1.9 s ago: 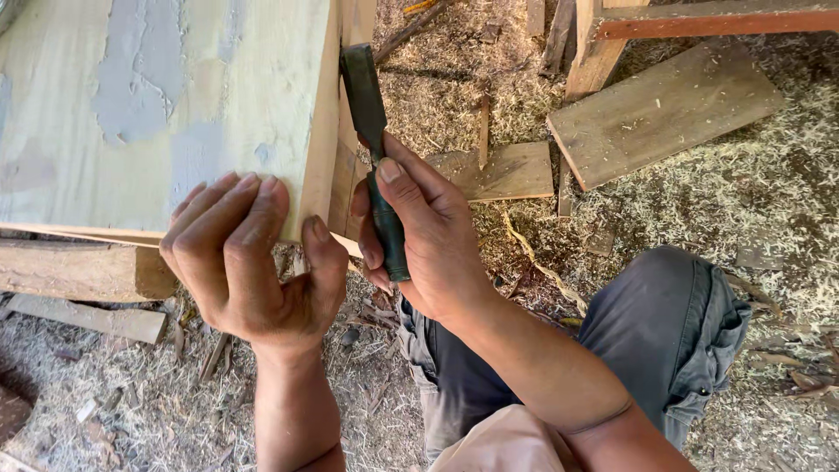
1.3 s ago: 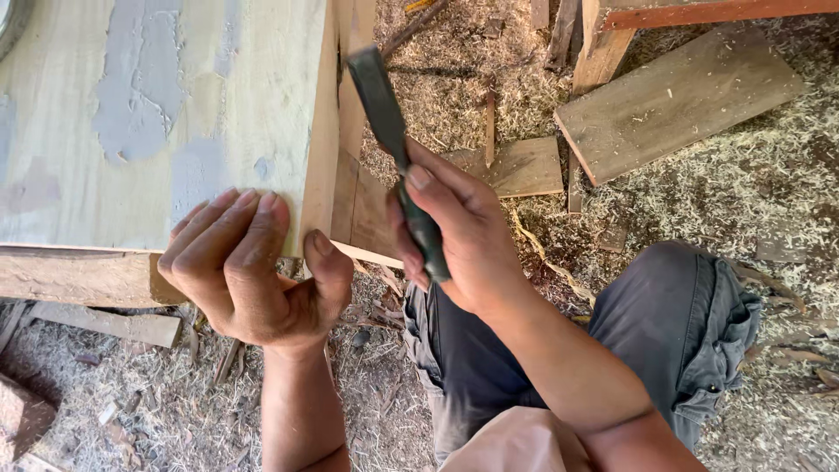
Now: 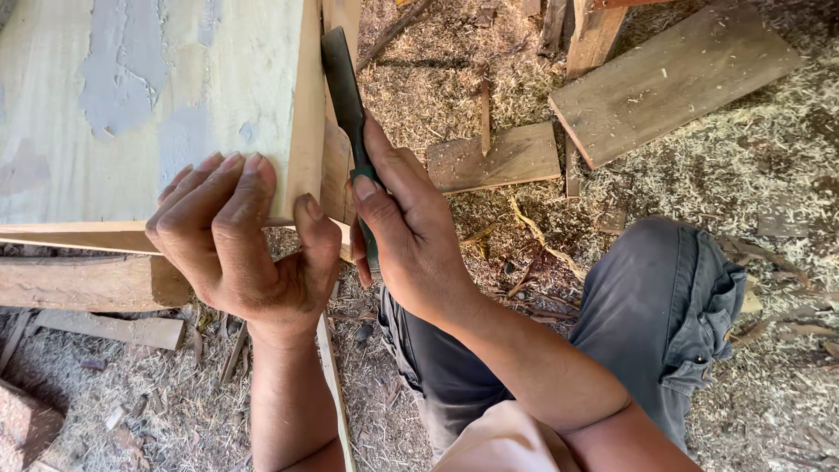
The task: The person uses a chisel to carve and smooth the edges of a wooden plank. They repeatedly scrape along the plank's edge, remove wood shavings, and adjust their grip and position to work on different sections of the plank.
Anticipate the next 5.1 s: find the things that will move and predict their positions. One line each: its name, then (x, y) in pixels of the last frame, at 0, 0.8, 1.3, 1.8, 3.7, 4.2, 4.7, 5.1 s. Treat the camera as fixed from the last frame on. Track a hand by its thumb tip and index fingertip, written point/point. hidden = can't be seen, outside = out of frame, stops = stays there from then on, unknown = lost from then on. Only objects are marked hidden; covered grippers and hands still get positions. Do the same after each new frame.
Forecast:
green-handled chisel: (358, 151) (359, 119) (352, 123) (450, 118) hidden hidden hidden (442, 151)
left hand: (301, 191)/(268, 168) (295, 186)/(265, 165) (298, 191)/(271, 167) (375, 134)/(317, 101) unknown
right hand: (364, 186)/(360, 118) (373, 129)/(370, 75) (360, 143)/(355, 84) (412, 97)/(407, 92) unknown

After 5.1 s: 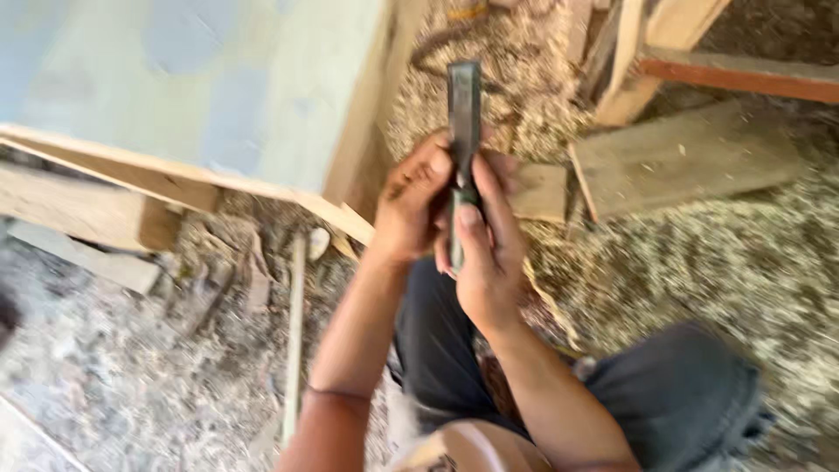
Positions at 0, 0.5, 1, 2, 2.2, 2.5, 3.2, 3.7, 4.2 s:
green-handled chisel: (463, 170) (424, 141) (420, 131) (430, 118) (427, 116) (425, 116) (426, 110) (423, 96) (426, 109)
left hand: (429, 173)/(457, 153) (406, 130)/(437, 112) (405, 113)/(435, 102) (416, 102)/(442, 92) (413, 103)/(437, 91) (412, 103)/(437, 90) (409, 100)/(438, 97) (408, 75)/(441, 77) (409, 92)/(436, 81)
right hand: (467, 224)/(471, 177) (434, 185)/(435, 140) (424, 170)/(430, 119) (441, 160)/(438, 110) (435, 158)/(436, 104) (434, 159)/(436, 107) (430, 159)/(435, 106) (439, 141)/(432, 87) (436, 144)/(428, 96)

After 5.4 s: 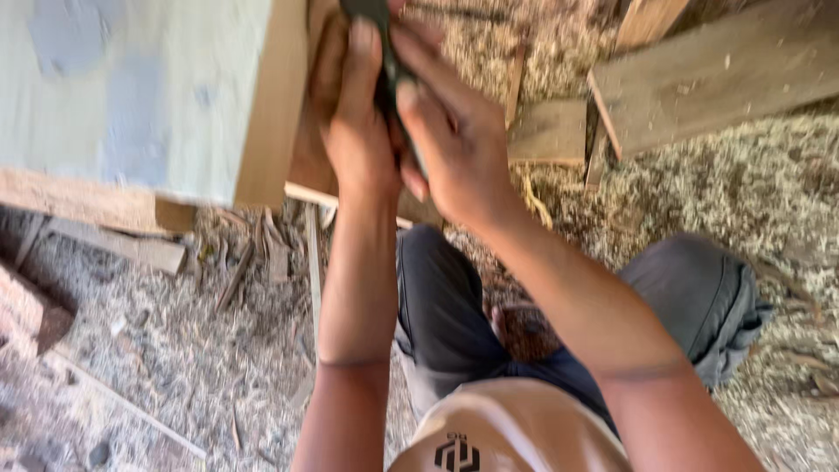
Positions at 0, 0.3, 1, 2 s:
green-handled chisel: (388, 59) (399, 36) (555, 119) (588, 117)
left hand: (359, 30)/(386, 12) (374, 24)/outside unknown
right hand: (403, 95)/(391, 32) (410, 75)/(405, 15) (563, 142)/(547, 113) (583, 138)/(583, 116)

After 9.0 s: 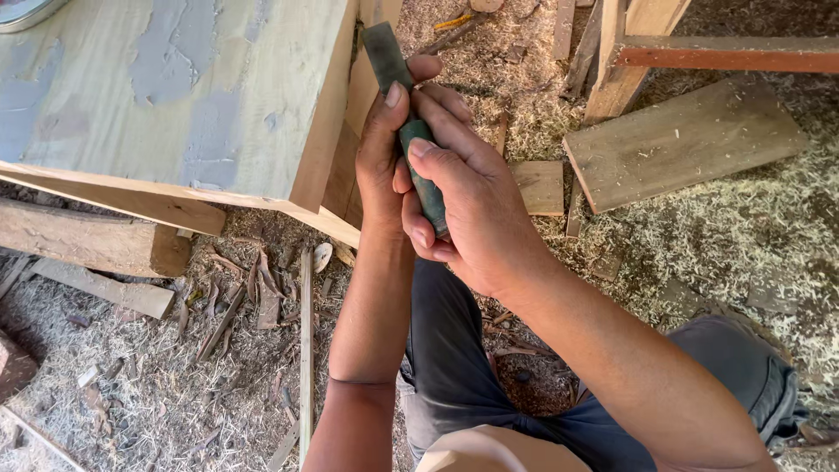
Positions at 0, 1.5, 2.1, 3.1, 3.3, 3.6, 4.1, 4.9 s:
green-handled chisel: (410, 118) (421, 86) (409, 94) (424, 112) (416, 106) (412, 106) (407, 103) (409, 92)
left hand: (393, 93)/(431, 69) (418, 75)/(429, 32) (404, 86)/(421, 49) (405, 71)/(434, 48) (398, 61)/(430, 42) (394, 63)/(428, 45) (402, 60)/(419, 61) (399, 49)/(416, 52)
right hand: (419, 151)/(405, 89) (442, 129)/(420, 77) (429, 146)/(414, 82) (446, 142)/(418, 89) (436, 137)/(410, 83) (433, 136)/(405, 80) (426, 152)/(413, 87) (426, 124)/(403, 66)

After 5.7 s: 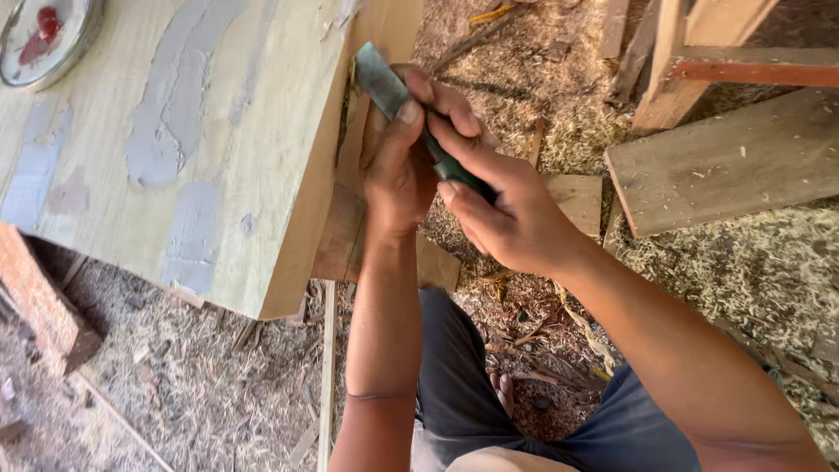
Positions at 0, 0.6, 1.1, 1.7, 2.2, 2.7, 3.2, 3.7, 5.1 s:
green-handled chisel: (426, 135) (430, 134) (490, 179) (503, 216) (434, 185) (424, 185) (420, 165) (431, 173) (425, 136)
left hand: (414, 109)/(428, 101) (412, 111)/(427, 104) (446, 211)/(464, 148) (418, 192)/(470, 160) (400, 150)/(443, 150) (391, 152)/(429, 153) (386, 122)/(431, 130) (399, 134)/(439, 137) (396, 101)/(442, 89)
right hand: (447, 189)/(433, 122) (449, 180)/(438, 117) (505, 240)/(497, 164) (500, 263)/(514, 206) (439, 240)/(446, 188) (428, 235)/(437, 174) (409, 215)/(411, 153) (438, 226)/(441, 161) (435, 188)/(426, 132)

